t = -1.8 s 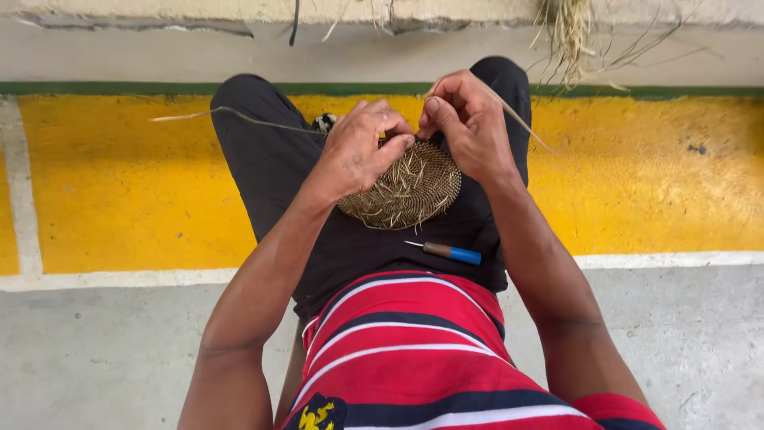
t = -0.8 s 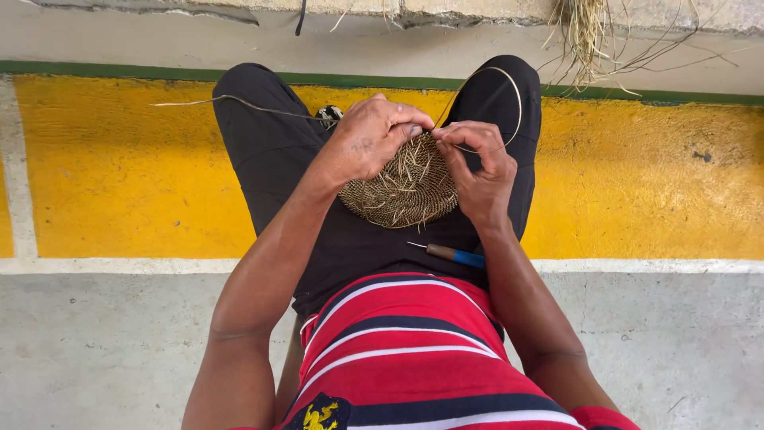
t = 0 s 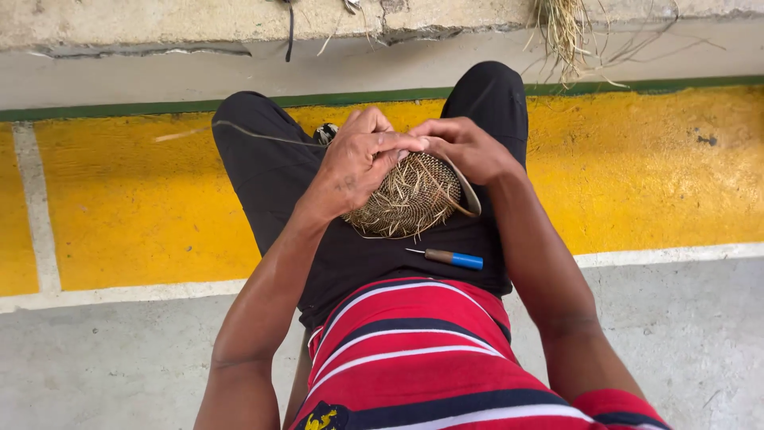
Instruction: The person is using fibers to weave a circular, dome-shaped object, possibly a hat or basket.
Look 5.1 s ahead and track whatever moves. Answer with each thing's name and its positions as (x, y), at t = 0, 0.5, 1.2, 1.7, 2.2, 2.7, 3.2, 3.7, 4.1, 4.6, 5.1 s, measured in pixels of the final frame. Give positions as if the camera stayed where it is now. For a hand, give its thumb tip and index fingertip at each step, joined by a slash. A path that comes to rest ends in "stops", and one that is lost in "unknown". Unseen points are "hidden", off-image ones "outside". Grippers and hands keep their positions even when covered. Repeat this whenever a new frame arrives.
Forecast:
thin weaving fiber strand: (470, 197) (408, 121) (413, 84) (435, 76) (465, 65) (455, 81) (451, 97) (438, 196) (427, 152) (413, 101) (449, 62)
left hand: (407, 154)/(423, 147) (404, 150)/(415, 148) (402, 154)/(414, 147) (398, 149)/(410, 143) (401, 139)/(413, 135) (400, 141)/(413, 137) (400, 145)/(410, 137) (401, 161)/(418, 151) (401, 153)/(413, 145) (401, 154)/(414, 146) (394, 135)/(400, 131)
right hand: (422, 144)/(416, 144) (423, 72)/(410, 65) outside unknown

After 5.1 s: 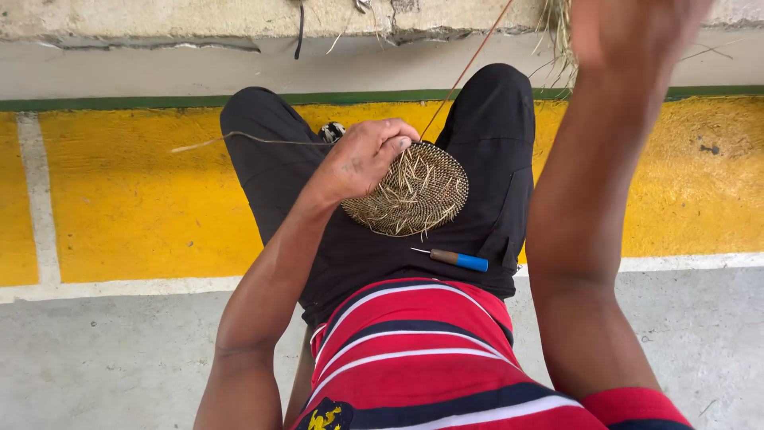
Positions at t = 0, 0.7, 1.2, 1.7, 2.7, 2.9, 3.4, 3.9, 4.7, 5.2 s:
thin weaving fiber strand: (467, 68) (466, 52) (469, 73) (469, 97) (439, 132) (453, 144) (430, 106) (435, 108) (450, 114) (479, 76)
left hand: (405, 138)/(412, 134) (406, 141)/(419, 135) (406, 141)/(419, 136) (411, 139)/(422, 134) (419, 142)/(432, 141) (414, 143)/(429, 139) (413, 144)/(429, 141) (414, 138)/(419, 135) (406, 137)/(421, 134) (414, 138)/(427, 132)
right hand: outside/(527, 4) (447, 139)/(455, 123) (430, 151)/(435, 144) (425, 153)/(428, 146) (456, 67)/(447, 64) (448, 120)/(441, 114) outside unknown

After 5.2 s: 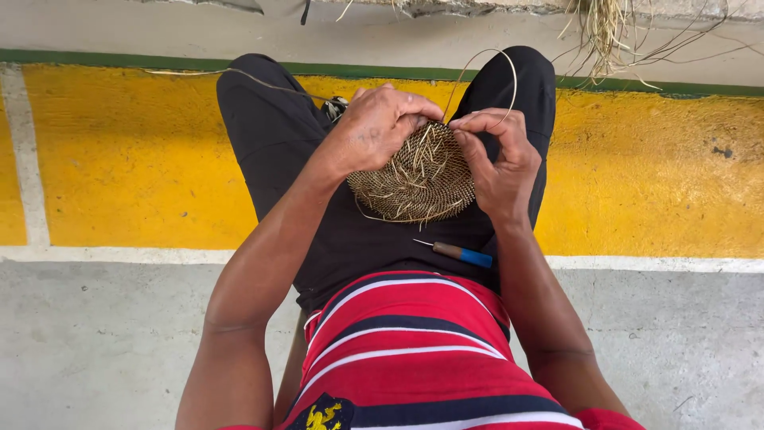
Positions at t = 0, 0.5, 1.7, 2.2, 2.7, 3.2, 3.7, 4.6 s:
thin weaving fiber strand: (501, 53) (483, 87) (459, 150) (441, 138) (421, 85) (439, 76) (467, 60) (510, 98)
left hand: (425, 117)/(439, 111) (422, 120)/(439, 112) (423, 126)/(442, 124) (420, 132)/(436, 129) (422, 129)/(436, 125) (422, 124)/(429, 118) (430, 143)/(432, 122) (435, 150)/(447, 135)
right hand: (458, 132)/(466, 126) (440, 139)/(445, 130) (444, 115)/(434, 113) (452, 108)/(443, 103) outside unknown

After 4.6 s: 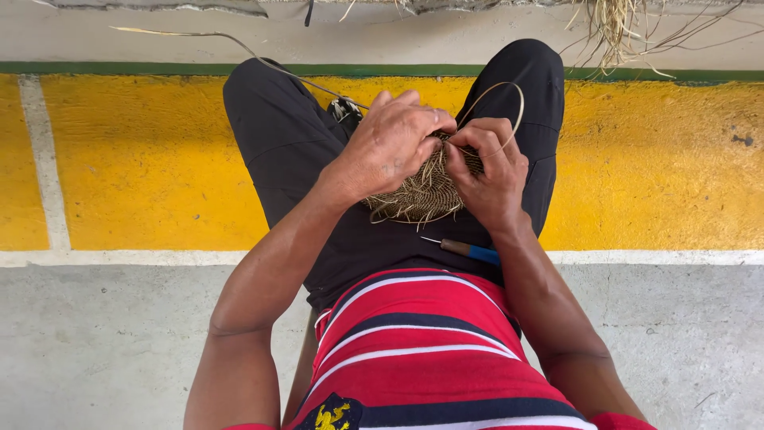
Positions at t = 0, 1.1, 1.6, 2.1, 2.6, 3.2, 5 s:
round woven fiber basket: (415, 179) (419, 181) (438, 196) (435, 207) (435, 183) (429, 172) (413, 174)
thin weaving fiber strand: (516, 87) (499, 93) (476, 131) (449, 247) (470, 129) (454, 145) hidden
left hand: (439, 145)/(451, 129) (433, 144)/(447, 133) (434, 174)/(431, 163) (434, 203)/(432, 186) (433, 147)/(440, 142) (432, 135)/(448, 129) (421, 116)/(427, 114)
right hand: (449, 142)/(458, 137) (447, 153)/(454, 143) (463, 137)/(454, 127) (440, 198)/(439, 190) (462, 127)/(459, 109) (470, 123)/(470, 114) unknown

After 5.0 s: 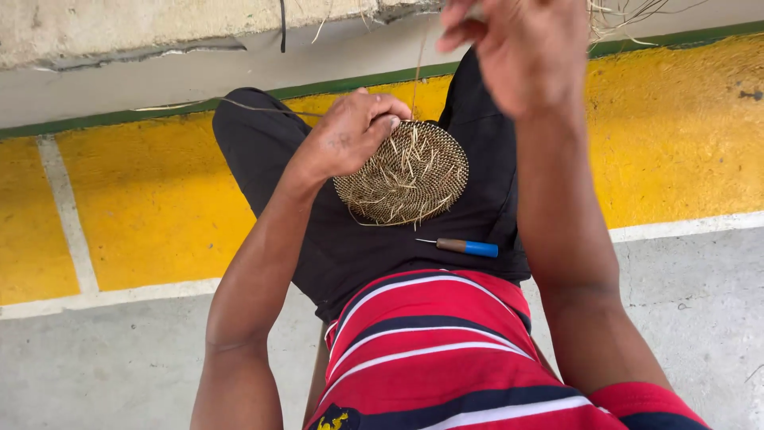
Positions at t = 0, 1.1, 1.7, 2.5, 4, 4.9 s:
round woven fiber basket: (401, 173) (397, 172) (395, 173) (407, 178) (413, 183) (403, 173)
thin weaving fiber strand: hidden (438, 60) (443, 75) (446, 92) (396, 110) (435, 65)
left hand: (400, 116)/(406, 113) (400, 116)/(410, 111) (400, 121)/(411, 115) (397, 138)/(409, 126) (396, 143)/(396, 140) (393, 128)/(401, 114)

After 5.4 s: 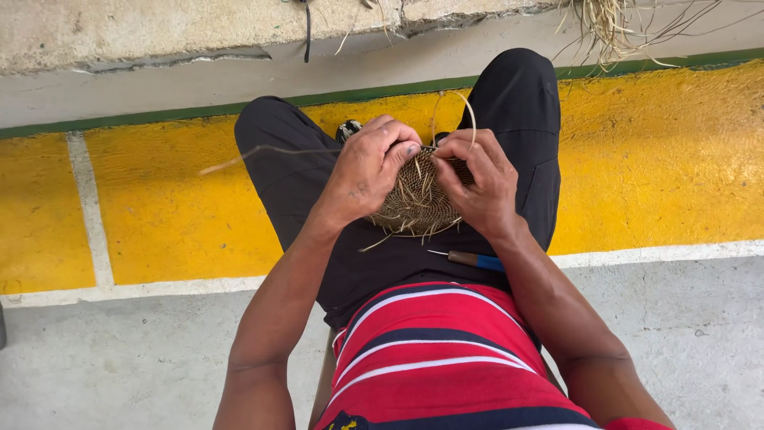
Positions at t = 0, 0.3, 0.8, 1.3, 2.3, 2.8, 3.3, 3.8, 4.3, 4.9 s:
round woven fiber basket: (415, 193) (418, 198) (419, 198) (421, 202) (434, 211) (435, 192) (419, 188) (413, 182) (411, 184) (415, 190)
thin weaving fiber strand: (463, 97) (471, 112) (465, 116) (466, 124) (452, 225) (454, 136) (424, 79) (460, 84) (462, 90) (467, 100)
left hand: (417, 146)/(414, 144) (421, 155)/(416, 155) (422, 160)/(418, 158) (421, 166)/(418, 164) (428, 203)/(427, 188) (426, 155)/(429, 149) (412, 136)/(415, 133) (409, 134)/(423, 119) (414, 133)/(428, 119) (415, 144)/(420, 132)
right hand: (436, 158)/(439, 150) (439, 166)/(444, 160) (438, 172)/(443, 166) (437, 179)/(443, 172) (444, 184)/(441, 180) (440, 100)/(436, 103) outside (437, 146)/(444, 140) (432, 147)/(438, 137) (433, 153)/(442, 147)

